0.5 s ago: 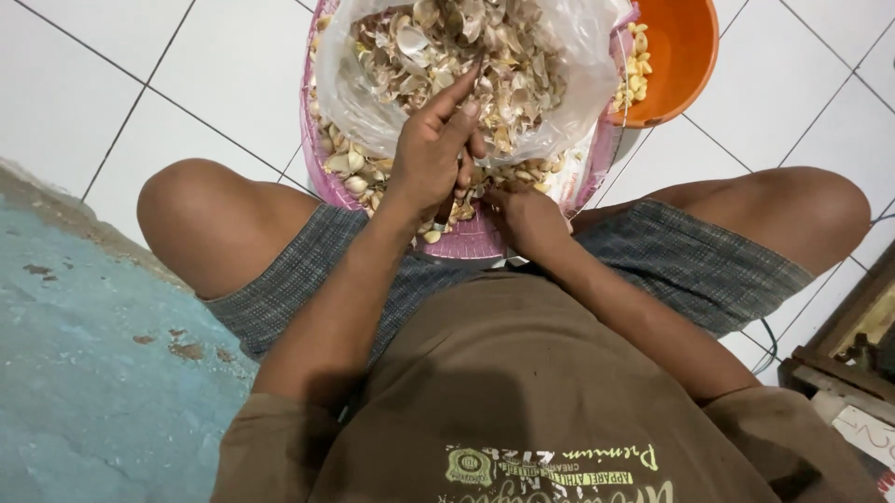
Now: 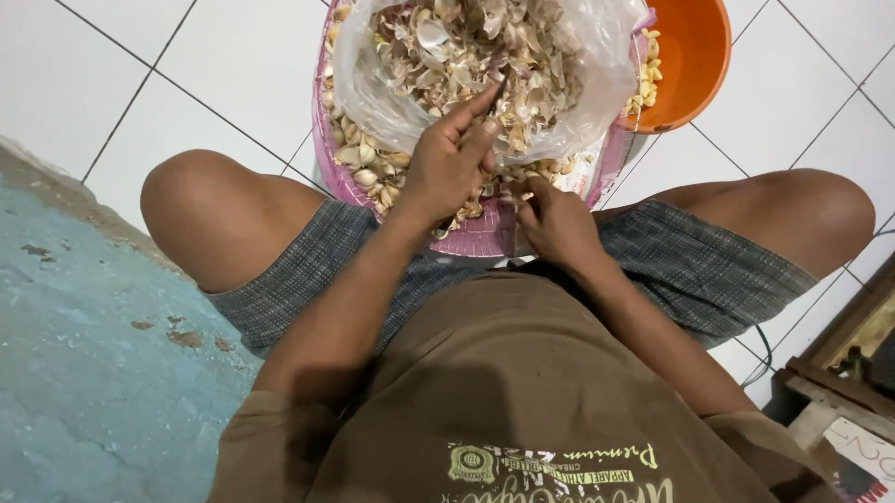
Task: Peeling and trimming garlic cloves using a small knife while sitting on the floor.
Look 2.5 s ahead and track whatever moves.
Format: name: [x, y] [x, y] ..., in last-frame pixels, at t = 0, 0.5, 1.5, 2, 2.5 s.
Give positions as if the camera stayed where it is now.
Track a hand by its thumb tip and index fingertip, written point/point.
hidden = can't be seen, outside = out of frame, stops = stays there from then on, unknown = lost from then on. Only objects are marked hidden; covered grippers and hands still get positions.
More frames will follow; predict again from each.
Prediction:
small dark knife: [475, 147] [519, 159] [534, 136] [520, 131] [502, 169]
garlic clove: hidden [552, 103] [548, 102] [544, 120] [539, 116]
left hand: [496, 130]/[496, 84] [536, 166]/[547, 117] [540, 150]/[548, 113] [534, 147]/[542, 106] [513, 132]/[526, 106]
right hand: [526, 209]/[520, 195] [565, 107]/[557, 99] [567, 108]/[548, 97] [545, 118]/[551, 103] [544, 124]/[546, 106]

